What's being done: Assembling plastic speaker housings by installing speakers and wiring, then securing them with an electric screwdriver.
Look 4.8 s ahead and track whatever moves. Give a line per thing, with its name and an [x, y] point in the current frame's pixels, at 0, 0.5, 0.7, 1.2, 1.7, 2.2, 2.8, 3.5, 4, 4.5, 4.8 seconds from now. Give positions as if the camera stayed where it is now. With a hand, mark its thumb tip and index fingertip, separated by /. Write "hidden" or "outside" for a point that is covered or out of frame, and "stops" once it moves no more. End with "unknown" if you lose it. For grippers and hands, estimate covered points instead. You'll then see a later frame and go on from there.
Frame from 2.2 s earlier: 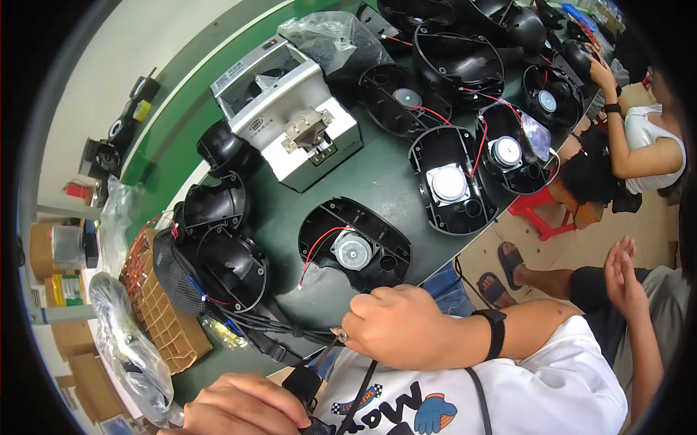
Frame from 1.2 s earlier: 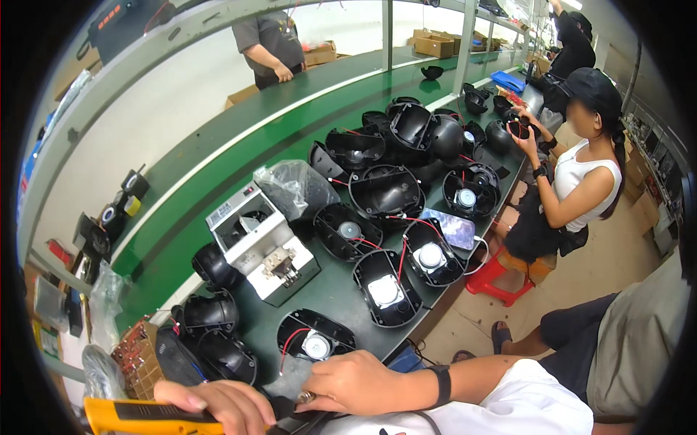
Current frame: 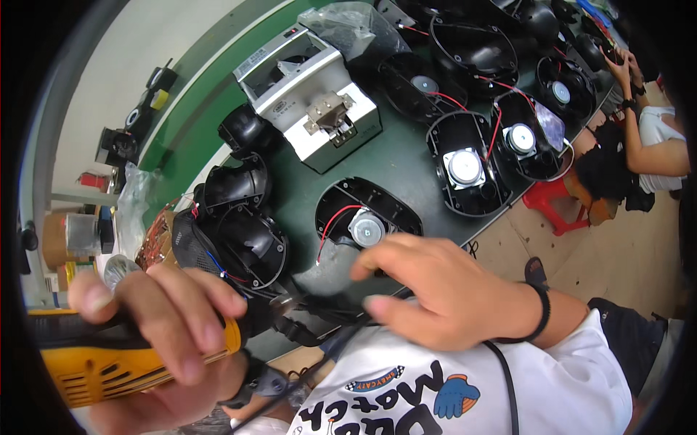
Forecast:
yellow electric screwdriver: [136, 350] [172, 379] [201, 385] [246, 391] [264, 364] [250, 369] [163, 345] [151, 121] stops
black speaker housing with speaker and red wire: [368, 223] [368, 223] [368, 223] [368, 223] [368, 223] [368, 223] [366, 229] [416, 218] [425, 210] [415, 220] [408, 224]
left hand: outside/[92, 277] outside/[119, 396] outside outside outside unknown
right hand: [380, 301]/[372, 281] [486, 244]/[467, 219] [437, 258]/[418, 237] [326, 300]/[307, 274] [327, 278]/[321, 280] [337, 287]/[333, 287] [377, 239]/[380, 177] [410, 233]/[410, 178] [422, 226]/[437, 163] [417, 236]/[426, 164] [411, 246]/[413, 167]

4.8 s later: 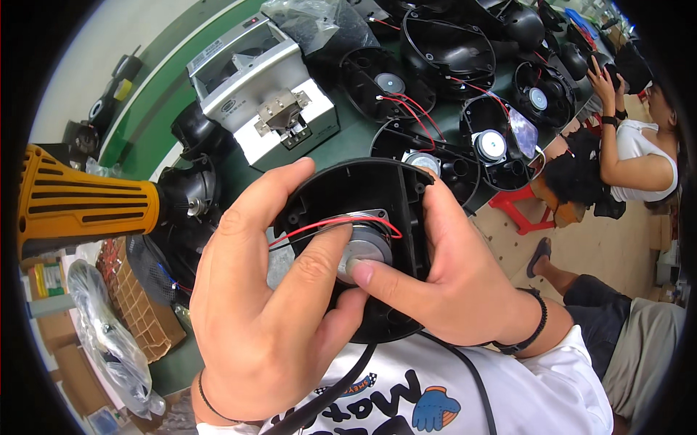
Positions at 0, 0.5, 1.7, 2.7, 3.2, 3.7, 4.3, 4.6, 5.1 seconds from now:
yellow electric screwdriver: [93, 204] [93, 204] [93, 204] [104, 64] [72, 129] hidden hidden hidden [83, 400]
black speaker housing with speaker and red wire: [359, 248] hidden [355, 265] [374, 211] [402, 189] [399, 243] [408, 295] [402, 297] [401, 291]

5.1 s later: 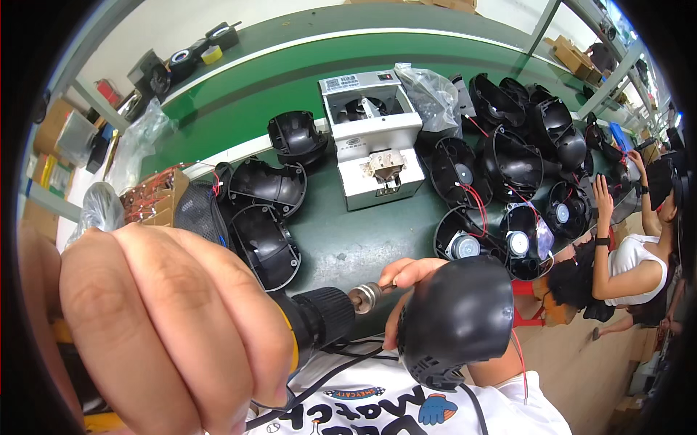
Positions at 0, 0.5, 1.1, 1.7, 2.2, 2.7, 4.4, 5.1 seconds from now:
yellow electric screwdriver: [202, 343] [206, 337] [196, 337] [195, 338] [190, 346] [146, 360] [285, 340] [307, 345]
black speaker housing with speaker and red wire: [455, 321] [453, 318] [447, 316] [446, 312] [439, 322] [385, 277] [378, 279] [372, 274]
right hand: [447, 320]/[396, 286] [438, 307]/[380, 272] [440, 301]/[378, 267] [442, 281]/[376, 252] [424, 316]/[369, 255] [385, 286]/[397, 241] [382, 290]/[396, 245] [374, 283]/[394, 241]

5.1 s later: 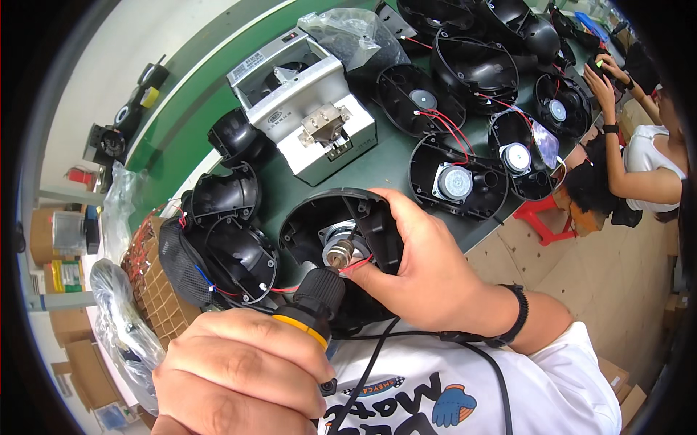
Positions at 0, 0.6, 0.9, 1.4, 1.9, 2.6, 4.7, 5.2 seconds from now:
black speaker housing with speaker and red wire: [343, 252] [342, 254] [343, 254] [341, 254] [336, 254] [345, 250] [404, 228] [403, 221]
left hand: outside outside/[311, 421] outside outside outside [360, 401]/[287, 416] unknown
right hand: [347, 261]/[358, 205] [348, 262]/[360, 204] [347, 264]/[357, 209] [343, 264]/[353, 209] [342, 261]/[350, 207] [346, 259]/[361, 209] [421, 251]/[407, 203] [428, 262]/[414, 200]

